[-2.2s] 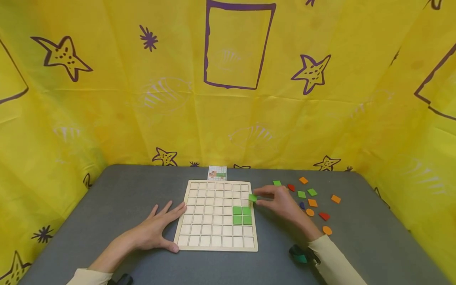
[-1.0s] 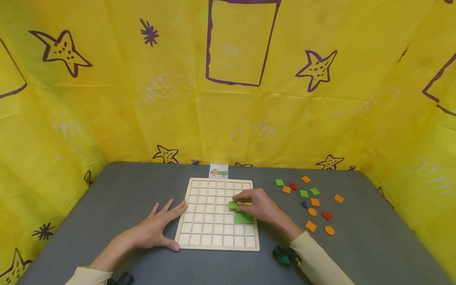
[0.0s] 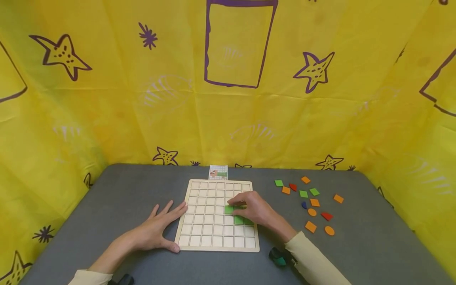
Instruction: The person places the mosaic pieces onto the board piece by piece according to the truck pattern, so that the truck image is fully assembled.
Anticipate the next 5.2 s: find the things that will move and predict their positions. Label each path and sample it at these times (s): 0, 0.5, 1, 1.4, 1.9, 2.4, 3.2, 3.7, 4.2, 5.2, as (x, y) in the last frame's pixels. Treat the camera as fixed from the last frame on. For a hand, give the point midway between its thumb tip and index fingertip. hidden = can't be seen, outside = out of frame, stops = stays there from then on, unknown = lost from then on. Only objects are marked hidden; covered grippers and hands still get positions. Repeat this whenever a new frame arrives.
green square tile: (304, 194) (304, 194) (304, 194) (304, 194) (304, 194) (304, 194) (302, 195) (292, 195) (275, 194) (245, 199)
right hand: (227, 212) (230, 210) (243, 204) (260, 199) (286, 194) (302, 193) (301, 196) (291, 196) (274, 196) (242, 202)

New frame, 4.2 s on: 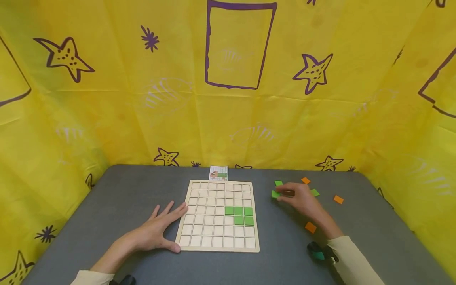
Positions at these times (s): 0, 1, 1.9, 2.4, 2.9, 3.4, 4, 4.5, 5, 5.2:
green square tile: (275, 194) (245, 199) (220, 209) stops
right hand: (274, 196) (242, 202) (217, 212) (216, 212) (219, 209) (234, 201) (262, 190) (278, 183) stops

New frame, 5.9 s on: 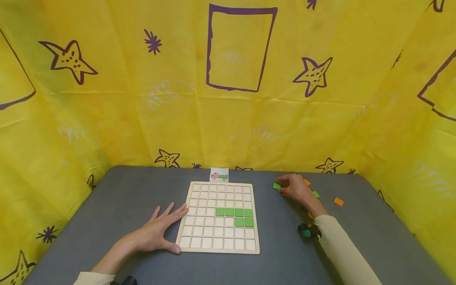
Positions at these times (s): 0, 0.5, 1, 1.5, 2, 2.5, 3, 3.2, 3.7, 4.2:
green square tile: (276, 186) (270, 188) (258, 191) (253, 195) (242, 207) (234, 215) (230, 220) stops
right hand: (276, 186) (269, 188) (256, 192) (251, 196) (240, 210) (232, 219) (227, 223) (227, 224) (227, 224) (236, 216)

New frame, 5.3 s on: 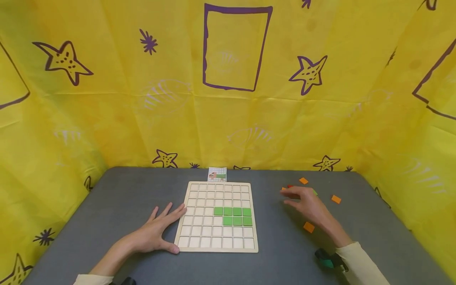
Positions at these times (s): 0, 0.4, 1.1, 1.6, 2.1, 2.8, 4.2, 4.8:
green square tile: hidden hidden (311, 192) (312, 192) (313, 194) (308, 195) (261, 203) (244, 206)
right hand: (281, 200) (304, 197) (312, 191) (313, 194) (314, 195) (308, 196) (260, 206) (241, 210)

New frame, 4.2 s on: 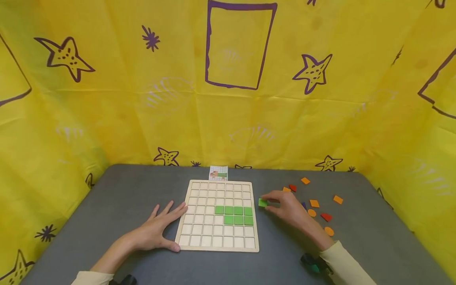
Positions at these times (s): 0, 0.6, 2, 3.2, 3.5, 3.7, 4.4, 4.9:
green square tile: (262, 203) (245, 206) (219, 219) stops
right hand: (262, 206) (242, 209) (216, 222) (218, 220) (226, 213) (234, 208) (270, 189) (284, 189)

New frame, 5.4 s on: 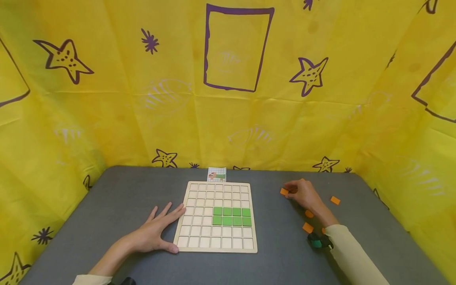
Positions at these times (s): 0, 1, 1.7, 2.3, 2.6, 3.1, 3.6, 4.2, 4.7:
orange square tile: (284, 192) (266, 191) (247, 195) (220, 204) (211, 207) (209, 210) stops
right hand: (284, 192) (265, 192) (244, 196) (217, 206) (208, 210) (204, 213) (204, 213) (216, 208) (231, 205)

